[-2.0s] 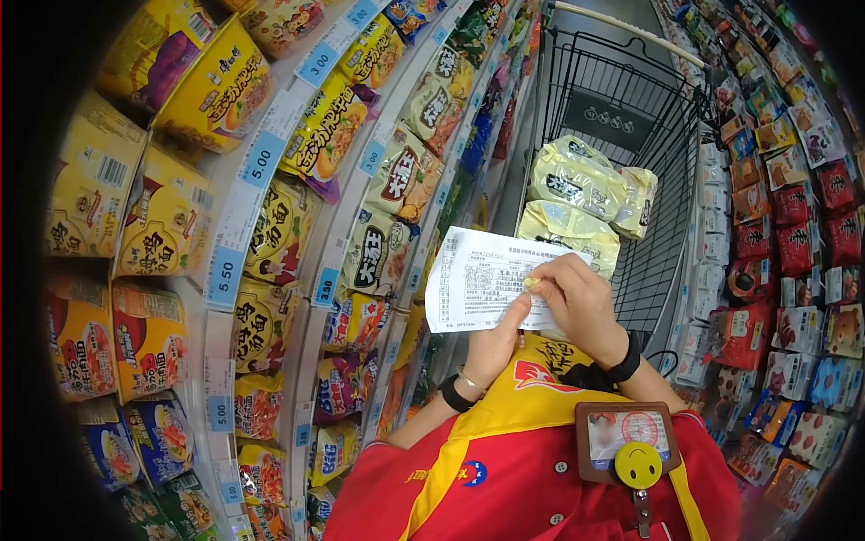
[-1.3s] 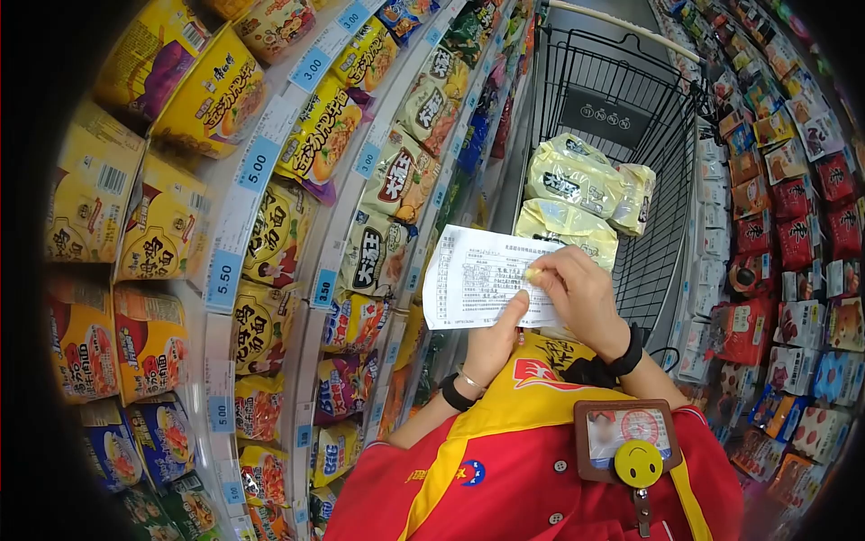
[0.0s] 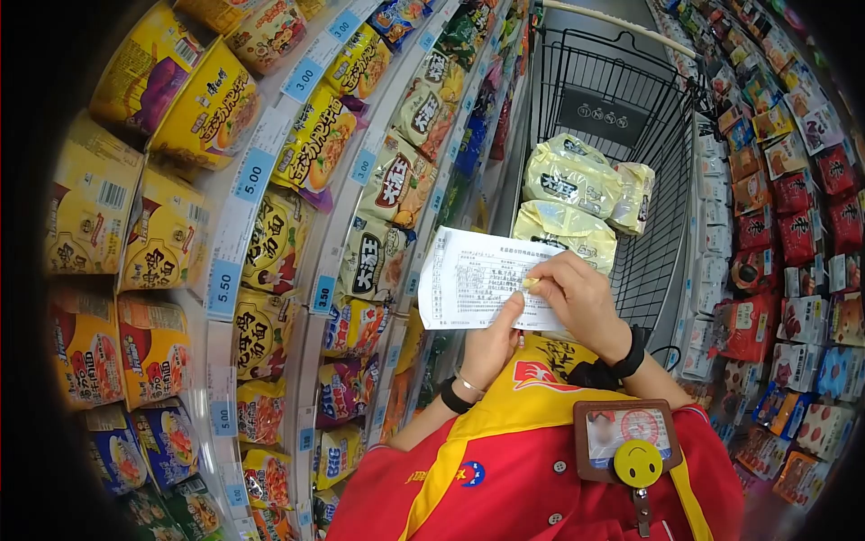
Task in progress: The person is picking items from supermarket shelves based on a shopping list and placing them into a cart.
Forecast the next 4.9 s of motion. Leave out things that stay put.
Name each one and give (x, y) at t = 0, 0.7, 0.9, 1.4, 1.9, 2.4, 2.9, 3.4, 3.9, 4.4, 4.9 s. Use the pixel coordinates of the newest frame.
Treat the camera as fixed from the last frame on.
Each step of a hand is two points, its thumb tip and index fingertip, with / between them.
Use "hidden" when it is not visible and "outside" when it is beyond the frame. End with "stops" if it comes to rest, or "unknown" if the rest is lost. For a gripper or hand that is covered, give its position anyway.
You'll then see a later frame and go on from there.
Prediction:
white paper form with handwriting: (492, 281) (493, 280) (493, 281) (493, 282) (501, 283) (495, 283) (508, 265) (502, 273) (516, 280) (512, 278) hidden
small yellow eraser: (528, 284) (532, 273) (535, 269) (524, 275) (561, 233) (631, 215) hidden hidden hidden hidden hidden
red pencil: hidden hidden hidden hidden hidden hidden hidden (670, 252) (635, 274) (617, 330) (613, 326)
left hand: (515, 294)/(521, 294) (516, 295)/(522, 295) (516, 294)/(523, 295) (517, 295)/(524, 299) (517, 293)/(523, 291) (512, 294)/(519, 281) (511, 278)/(522, 255) (519, 281)/(524, 257) (537, 288)/(545, 262) (532, 290)/(536, 266) unknown
right hand: (540, 283)/(544, 274) (539, 282)/(542, 272) (545, 273)/(549, 262) (536, 271)/(540, 264) (560, 243)/(566, 236) (627, 220)/(625, 213) (525, 316)/(514, 289) (665, 241)/(652, 248) (584, 268)/(583, 271) (553, 291)/(570, 289) (552, 284)/(568, 281)

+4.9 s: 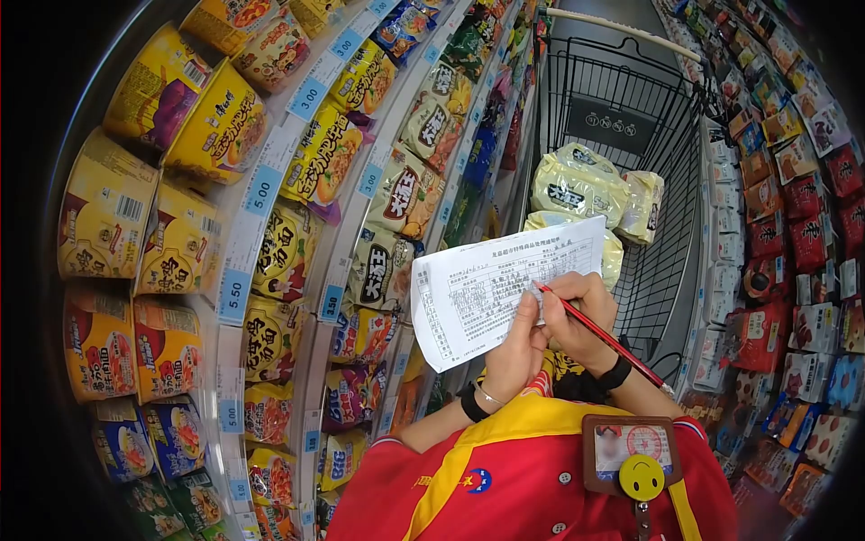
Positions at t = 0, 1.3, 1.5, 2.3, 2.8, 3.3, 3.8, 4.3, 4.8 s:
white paper form with handwriting: hidden (499, 282) (497, 281) (495, 280) (493, 269) (501, 269) (480, 272) (473, 274) (470, 271)
red pencil: (607, 339) (598, 327) (596, 326) (594, 326) (597, 286) (526, 340) (517, 332) (507, 323) (498, 328)
cream and red instant noodle multipack: (641, 206) (641, 206) (641, 206) (641, 206) (641, 206) (641, 206) (642, 198) (645, 189) (670, 164)
right hand: (546, 297)/(561, 294) (534, 288)/(553, 286) (531, 287)/(550, 284) (528, 286)/(547, 283) (610, 234)/(607, 227) (572, 244)/(577, 225) (642, 227)/(649, 233) (655, 190)/(655, 194) (710, 161)/(697, 157)

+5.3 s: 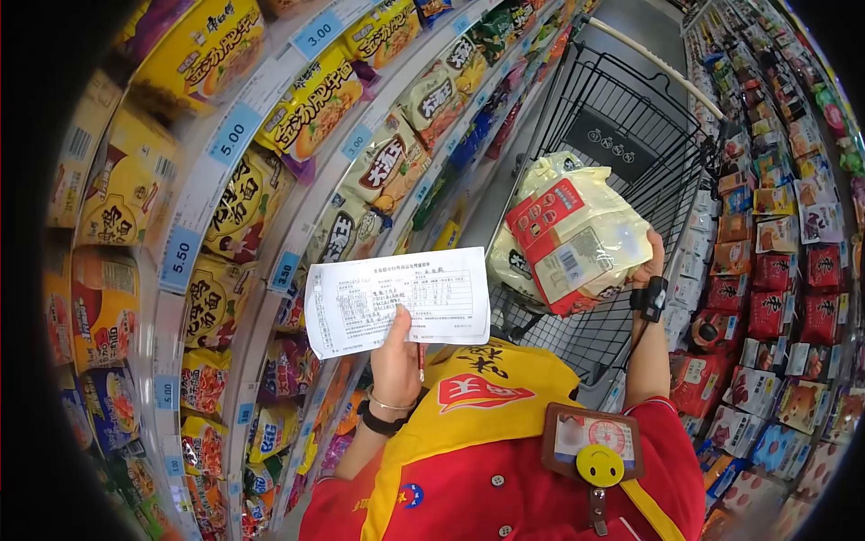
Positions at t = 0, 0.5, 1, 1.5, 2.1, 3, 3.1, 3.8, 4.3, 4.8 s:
white paper form with handwriting: (397, 300) (413, 302) (412, 302) (405, 303) (385, 317) (421, 312) (422, 313) (429, 315) (430, 320) (439, 321)
small yellow eraser: hidden hidden hidden hidden hidden (488, 295) (480, 304) (451, 332) stops
red pencil: (420, 361) (433, 364) (440, 358) (436, 355) (424, 367) (453, 366) (453, 367) (456, 374) stops
cream and red instant noodle multipack: (577, 239) (584, 241) (585, 236) (603, 211) (633, 164) (577, 145) stops
left hand: (402, 307)/(410, 293) (414, 312)/(419, 296) (420, 311)/(429, 295) (422, 316)/(424, 292) (402, 330)/(389, 308) (436, 322)/(440, 301) (438, 323)/(445, 303) (446, 335)/(453, 319) stops
right hand: (652, 231)/(639, 221) (653, 235)/(640, 226) (653, 227)/(637, 220) (672, 190)/(654, 183) (678, 146)/(670, 153) (493, 295)/(480, 296) (481, 312)/(473, 302) (466, 337)/(465, 328) (476, 339)/(463, 333) (480, 339)/(467, 333)

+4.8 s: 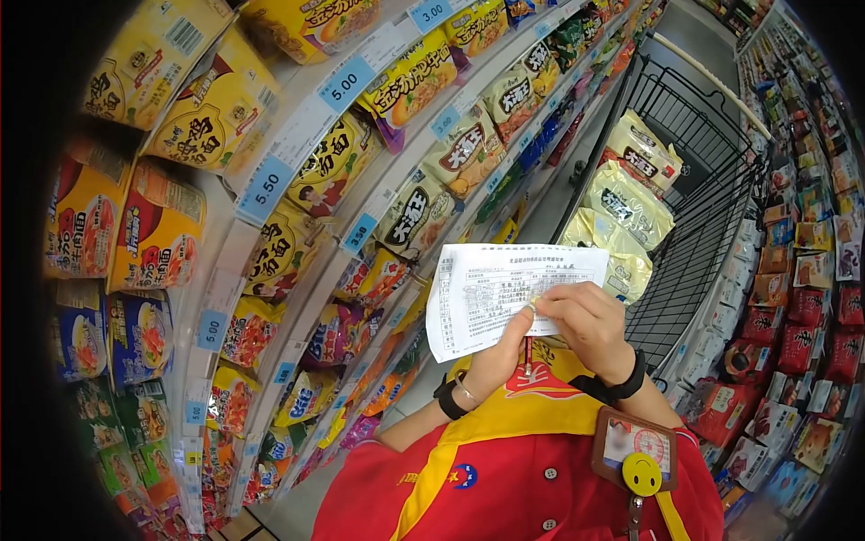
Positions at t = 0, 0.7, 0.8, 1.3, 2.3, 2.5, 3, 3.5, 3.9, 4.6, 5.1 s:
white paper form with handwriting: (515, 296) (516, 301) (515, 303) (515, 308) (506, 311) (505, 310) (505, 310) (512, 297) (531, 299) (543, 301) (538, 302)
red pencil: (527, 354) (528, 359) (529, 361) (527, 365) (519, 368) (519, 369) (520, 369) (527, 364) (581, 355) (685, 328) (631, 360)
left hand: (524, 311)/(529, 298) (525, 314)/(534, 306) (524, 315)/(533, 306) (524, 326)/(531, 312) (514, 328)/(520, 315) (514, 324)/(523, 321) (513, 328)/(517, 316) (522, 319)/(532, 291) (541, 317)/(561, 297) (559, 316)/(577, 295) (551, 316)/(562, 292)
right hand: (557, 314)/(548, 305) (557, 323)/(551, 312) (556, 323)/(551, 313) (554, 324)/(548, 318) (543, 328)/(538, 324) (546, 328)/(539, 324) (545, 321)/(543, 318) (587, 308)/(591, 283) (569, 327)/(569, 307) (650, 327)/(647, 325) (567, 322)/(584, 319)

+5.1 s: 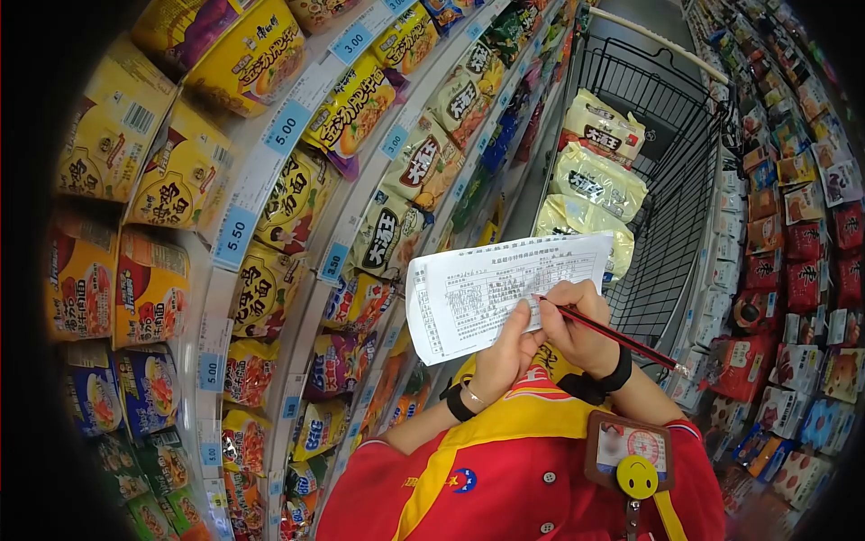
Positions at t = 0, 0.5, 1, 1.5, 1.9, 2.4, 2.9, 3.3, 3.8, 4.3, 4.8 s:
white paper form with handwriting: (507, 293) (502, 290) (498, 286) (493, 282) (500, 278) (509, 285) (515, 289) (512, 281) (518, 282) (518, 278) (533, 268)
red pencil: (611, 333) (608, 324) (608, 317) (664, 282) (628, 291) (535, 341) (520, 344) (516, 335) (518, 338) (519, 335) (518, 329)
right hand: (537, 307)/(553, 300) (531, 301)/(548, 293) (526, 296)/(543, 289) (602, 261)/(604, 263) (619, 255)/(619, 250) (564, 300)/(562, 278) (557, 306)/(558, 284) (628, 259)/(617, 271) (605, 264)/(612, 273) (607, 263)/(613, 271) (617, 253)/(620, 260)

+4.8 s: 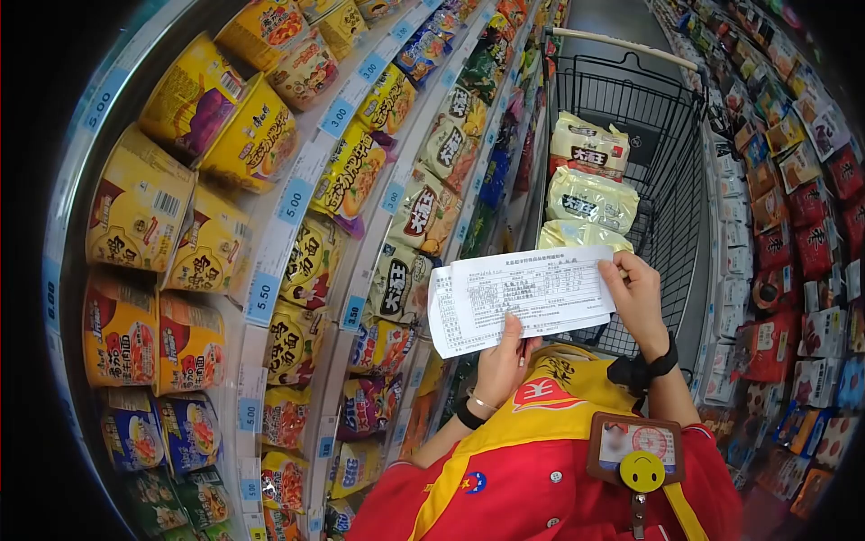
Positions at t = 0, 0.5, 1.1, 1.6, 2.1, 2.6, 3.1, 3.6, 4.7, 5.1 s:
white paper form with handwriting: (527, 295) (517, 297) (507, 301) (533, 259) (536, 263) (600, 205) (586, 239) (570, 274) stops
white printed paper forms: (441, 315) (432, 313) (427, 317) (503, 312) (509, 312) (514, 296) (513, 290) (467, 277) (429, 295) (430, 295)
red pencil: (522, 352) (509, 351) (499, 355) hidden hidden hidden hidden hidden hidden hidden
left hand: (511, 316)/(526, 307) (498, 313)/(519, 313) (488, 321)/(507, 313) (497, 319)/(523, 324) (500, 317)/(527, 318) (496, 315)/(518, 309) (493, 311)/(511, 297) (451, 307)/(471, 289) (425, 320)/(447, 314) (428, 318)/(450, 317)
right hand: (602, 267)/(607, 273) (587, 273)/(596, 279) (572, 271)/(585, 280) (601, 249)/(606, 257) (606, 251)/(611, 257) (655, 222)/(656, 232) (585, 264)/(574, 258) (598, 253)/(600, 262) (621, 254)/(621, 264) (624, 253)/(624, 263)

